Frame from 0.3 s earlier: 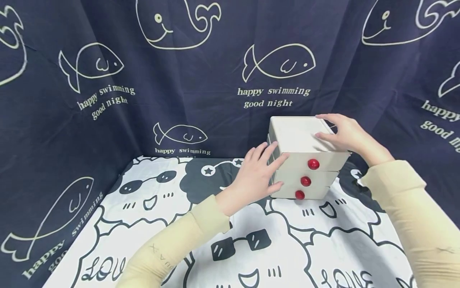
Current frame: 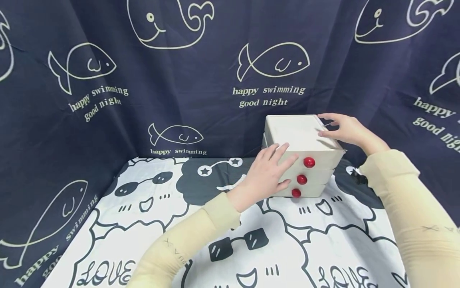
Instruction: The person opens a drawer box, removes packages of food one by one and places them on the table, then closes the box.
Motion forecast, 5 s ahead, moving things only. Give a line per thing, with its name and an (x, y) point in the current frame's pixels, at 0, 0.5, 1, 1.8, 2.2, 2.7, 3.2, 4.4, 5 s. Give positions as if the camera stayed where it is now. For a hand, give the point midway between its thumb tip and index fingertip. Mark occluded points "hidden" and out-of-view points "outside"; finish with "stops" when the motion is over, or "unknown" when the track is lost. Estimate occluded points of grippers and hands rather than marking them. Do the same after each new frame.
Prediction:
white top drawer with red knob: (310, 159) (310, 159) (310, 159) (308, 160) (308, 160) (309, 161) (309, 162) (313, 170) (316, 173)
left hand: (299, 168) (308, 167) (316, 165) (320, 162) (320, 162) (322, 163) (322, 165) (327, 179) (328, 185)
right hand: (324, 125) (331, 131) stops

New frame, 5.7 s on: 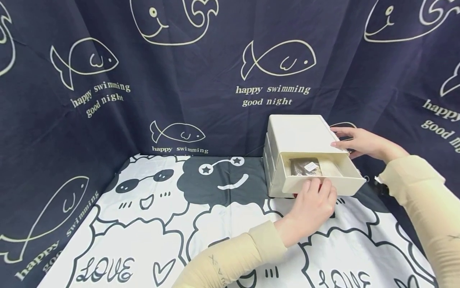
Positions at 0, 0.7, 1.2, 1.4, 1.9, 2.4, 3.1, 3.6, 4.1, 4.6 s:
left hand: (335, 190) (335, 191) (335, 191) (334, 192) (336, 192) (337, 193) (327, 164) (320, 171) (316, 177) (313, 177)

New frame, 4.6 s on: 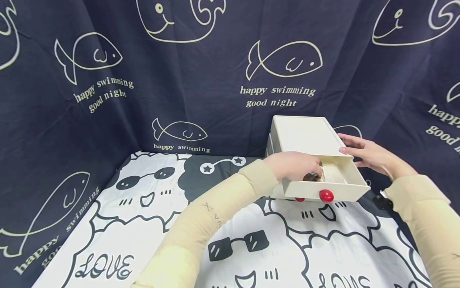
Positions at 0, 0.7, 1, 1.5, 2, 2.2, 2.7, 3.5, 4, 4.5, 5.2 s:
clear plastic food packet: (313, 176) (315, 177) (316, 176) (322, 176) (327, 172) (327, 171) (328, 170) (336, 165) (343, 159) (332, 148) (286, 138)
left hand: (317, 179) (319, 176) (319, 176) (323, 175) (328, 169) (328, 166) (328, 161) (330, 154) (329, 147) (313, 134) (272, 128)

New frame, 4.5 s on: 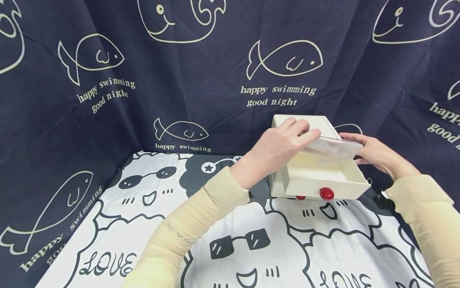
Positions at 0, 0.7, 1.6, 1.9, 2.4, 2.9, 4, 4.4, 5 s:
clear plastic food packet: (330, 146) (286, 136) (254, 143) (251, 145) (247, 151) (245, 154) (247, 164) (244, 167) (242, 168)
left hand: (313, 133) (272, 127) (246, 137) (244, 140) (242, 145) (241, 149) (245, 162) (245, 172) (244, 176)

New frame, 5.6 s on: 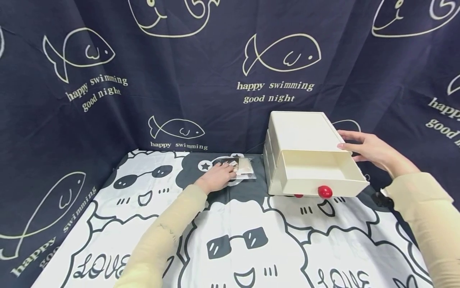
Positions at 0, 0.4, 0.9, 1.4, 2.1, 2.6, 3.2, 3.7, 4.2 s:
left hand: (236, 179) (238, 181) (243, 182) (251, 185) (264, 189) (278, 195) (298, 200) (312, 202) (324, 199)

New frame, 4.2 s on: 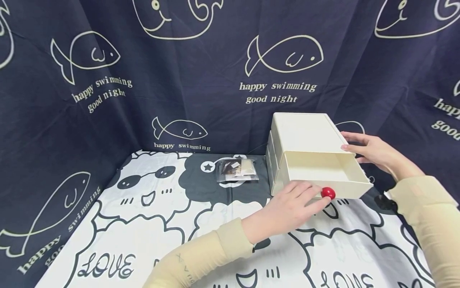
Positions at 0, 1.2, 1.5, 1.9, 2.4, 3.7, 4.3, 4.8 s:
white top drawer with red knob: (326, 178) (326, 178) (326, 178) (326, 177) (325, 177) (323, 172) (322, 169) (321, 166)
left hand: (325, 201) (341, 199) (342, 197) (342, 198) (340, 197) (337, 186) (334, 180) (332, 176)

